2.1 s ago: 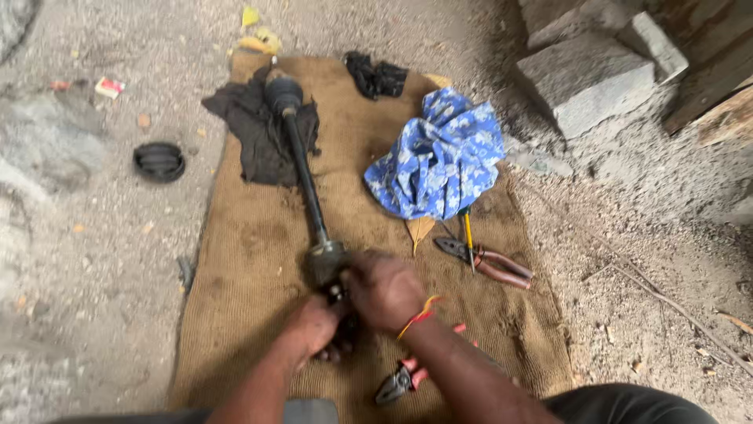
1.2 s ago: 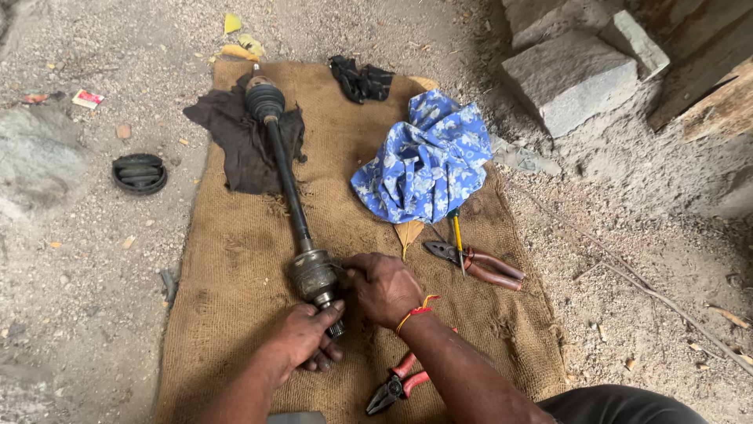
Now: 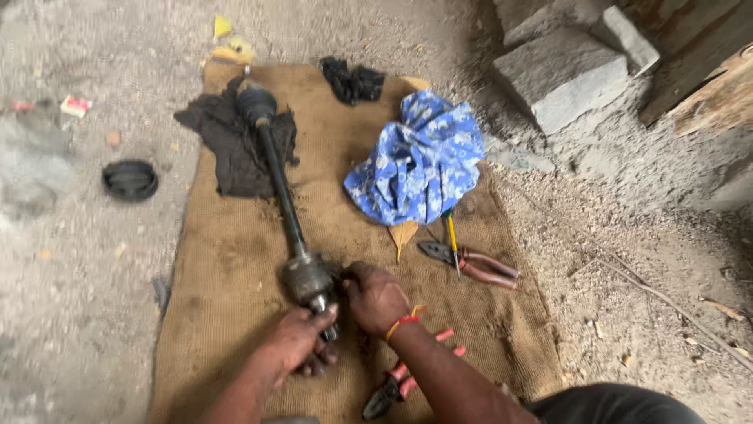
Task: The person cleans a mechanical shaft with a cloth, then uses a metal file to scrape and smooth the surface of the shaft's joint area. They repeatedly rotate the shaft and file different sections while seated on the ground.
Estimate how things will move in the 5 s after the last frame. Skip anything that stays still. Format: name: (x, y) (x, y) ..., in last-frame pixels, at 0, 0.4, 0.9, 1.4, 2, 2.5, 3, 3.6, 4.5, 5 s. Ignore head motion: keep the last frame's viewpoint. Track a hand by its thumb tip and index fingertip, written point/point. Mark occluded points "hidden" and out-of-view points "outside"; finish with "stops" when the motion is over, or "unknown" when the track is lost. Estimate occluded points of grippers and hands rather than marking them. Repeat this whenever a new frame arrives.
flat metal file blade: hidden (347, 274) (348, 276) (329, 286) (331, 300) (368, 255) (414, 198) (462, 361) (438, 357) (442, 354)
left hand: (336, 311)/(327, 327) (320, 302)/(289, 331) (249, 228)/(239, 241) (268, 230)/(241, 233) (260, 233)/(240, 237) (280, 239)/(258, 240) (295, 235)/(268, 239) (306, 232)/(276, 227) (284, 238)/(262, 235) (285, 239)/(264, 234)
right hand: (345, 281)/(346, 273) (349, 276)/(356, 269) (353, 282)/(356, 266) (341, 295)/(334, 277) (311, 331)/(327, 320) (335, 302)/(342, 298) (400, 230)/(408, 203) (351, 307)/(351, 291) (333, 307)/(333, 291) (336, 303)/(337, 291)

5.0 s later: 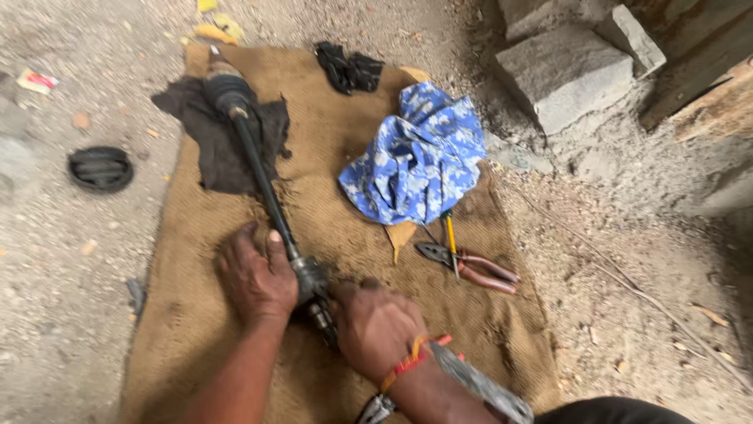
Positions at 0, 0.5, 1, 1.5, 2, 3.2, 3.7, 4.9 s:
flat metal file blade: (445, 359) (443, 357) (456, 318) (470, 278) hidden (429, 346) (440, 354) (438, 359)
left hand: (276, 232)/(253, 226) (281, 237)/(256, 231) (284, 234)/(255, 231) (280, 241)/(255, 236) (279, 240)/(256, 233) (287, 242)/(257, 227) (298, 242)/(261, 223) (301, 242)/(263, 222)
right hand: (334, 305)/(333, 290) (336, 302)/(335, 287) (357, 270)/(359, 262) (591, 182)/(511, 159) (401, 243)/(401, 222) (327, 300)/(332, 290) (338, 302)/(339, 291) (331, 307)/(337, 297)

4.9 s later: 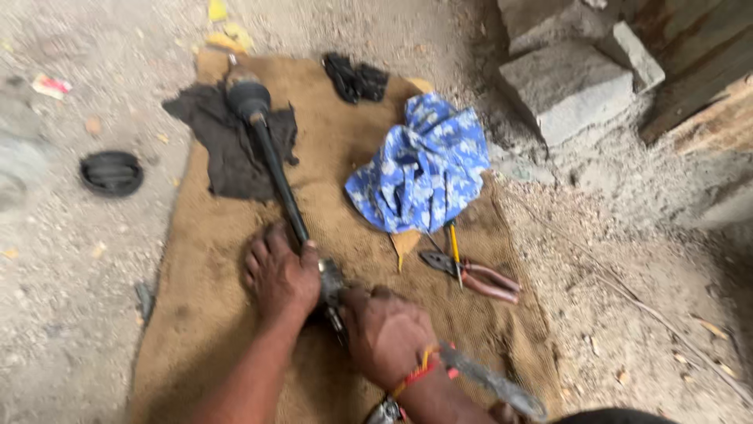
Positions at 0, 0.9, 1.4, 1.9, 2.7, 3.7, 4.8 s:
flat metal file blade: (449, 357) (447, 357) (450, 344) (447, 342) (448, 342) (450, 348) hidden
left hand: (312, 243)/(275, 222) (289, 252)/(264, 232) (287, 255)/(266, 237) (288, 255)/(267, 234) (295, 255)/(270, 234) (285, 258)/(262, 238) (282, 254)/(251, 238)
right hand: (344, 305)/(349, 296) (346, 302)/(345, 291) (348, 300)/(349, 290) (345, 301)/(347, 289) (345, 307)/(347, 298) (349, 299)/(349, 291) (340, 333)/(355, 309)

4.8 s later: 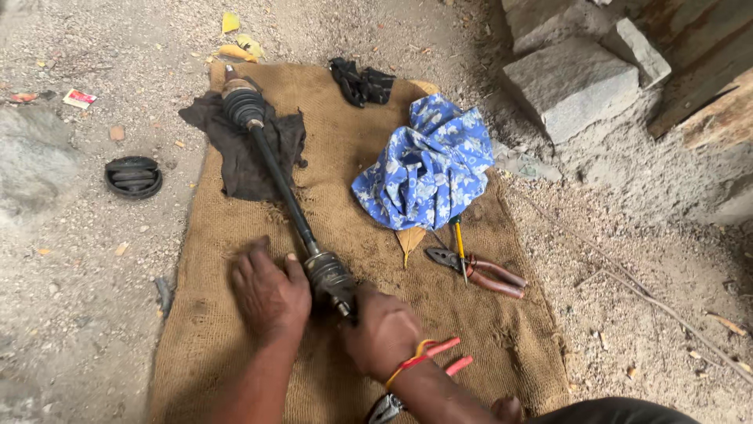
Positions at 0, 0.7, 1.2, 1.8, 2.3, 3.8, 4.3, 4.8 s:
flat metal file blade: hidden (462, 363) (469, 375) (448, 359) (443, 351) (409, 305) (350, 277) (347, 277)
left hand: (289, 254)/(260, 239) (296, 242)/(278, 233) (297, 241)/(279, 233) (291, 237)/(279, 234) (287, 235)/(277, 231) (299, 312)/(295, 310) (294, 299)/(272, 307) (293, 303)/(277, 311)
right hand: (344, 328)/(359, 305) (353, 310)/(354, 288) (354, 305)/(348, 291) (347, 306)/(346, 292) (347, 305)/(346, 288) (364, 323)/(370, 307) (383, 281)/(398, 286) (381, 281)/(395, 287)

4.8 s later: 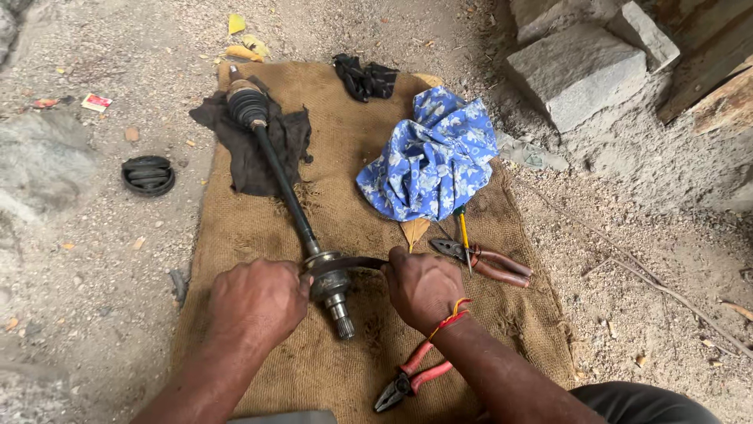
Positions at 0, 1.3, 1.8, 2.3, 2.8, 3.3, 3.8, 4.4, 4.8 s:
flat metal file blade: (353, 263) (359, 268) (355, 290) (450, 302) (490, 226) (431, 190) (318, 302) (484, 214) (490, 200)
blue floral cloth: (428, 158) (428, 158) (428, 158) (428, 158) (428, 158) (429, 159) (398, 211) (172, 178) (208, 265)
left hand: (301, 287)/(286, 296) (313, 281)/(280, 298) (321, 305)/(285, 314) (333, 292)/(295, 286) (301, 234)/(274, 220) (314, 220)/(289, 202) (333, 218)/(355, 243) (264, 168)/(273, 150) (358, 306)/(359, 266)
right hand: (386, 266)/(399, 272) (388, 265)/(396, 269) (393, 284)/(398, 282) (363, 297)/(371, 280) (447, 204)/(455, 202) (425, 196)/(428, 191) (353, 299)/(350, 280) (477, 219)/(483, 226) (472, 204)/(483, 209)

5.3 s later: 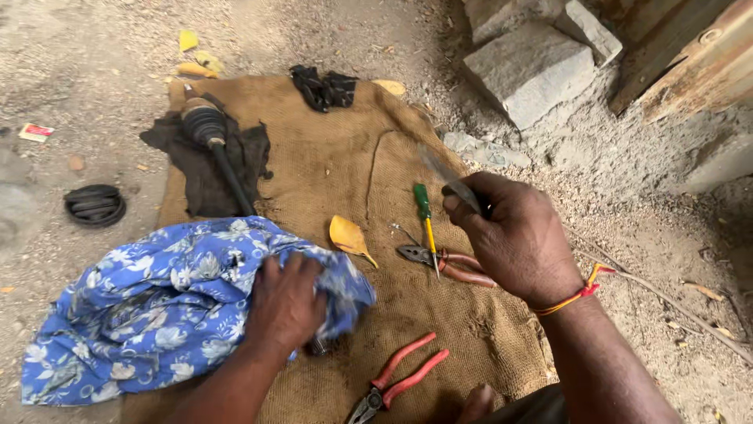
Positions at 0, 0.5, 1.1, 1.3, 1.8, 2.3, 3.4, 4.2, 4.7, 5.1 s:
black metal axle shaft with joints: (246, 206) (251, 216) (250, 219) (254, 225) (270, 247) (253, 201) (268, 236) (264, 221) (265, 230) (259, 224)
flat metal file blade: (468, 198) (481, 186) (478, 260) (470, 250) (450, 235) (447, 227) (476, 297) (454, 357) (438, 345) (433, 343)
blue floral cloth: (182, 300) (162, 303) (191, 319) (183, 315) (147, 317) (188, 305) (154, 317) stops
left hand: (319, 298)/(316, 272) (270, 257)/(250, 234) (316, 287)/(268, 268) (300, 275)/(264, 261) (229, 258)/(224, 254) (325, 300)/(310, 268) (229, 279)/(175, 218) (304, 302)/(278, 293) (297, 303)/(273, 296) (295, 303)/(275, 298)
right hand: (448, 207)/(457, 202) (457, 193)/(460, 193) (425, 228)/(435, 224) (417, 231)/(430, 235) (413, 226)/(423, 223) (417, 220)/(424, 209) (389, 262)/(394, 238) (337, 313)/(329, 297) (325, 314)/(320, 297) (326, 318)/(322, 300)

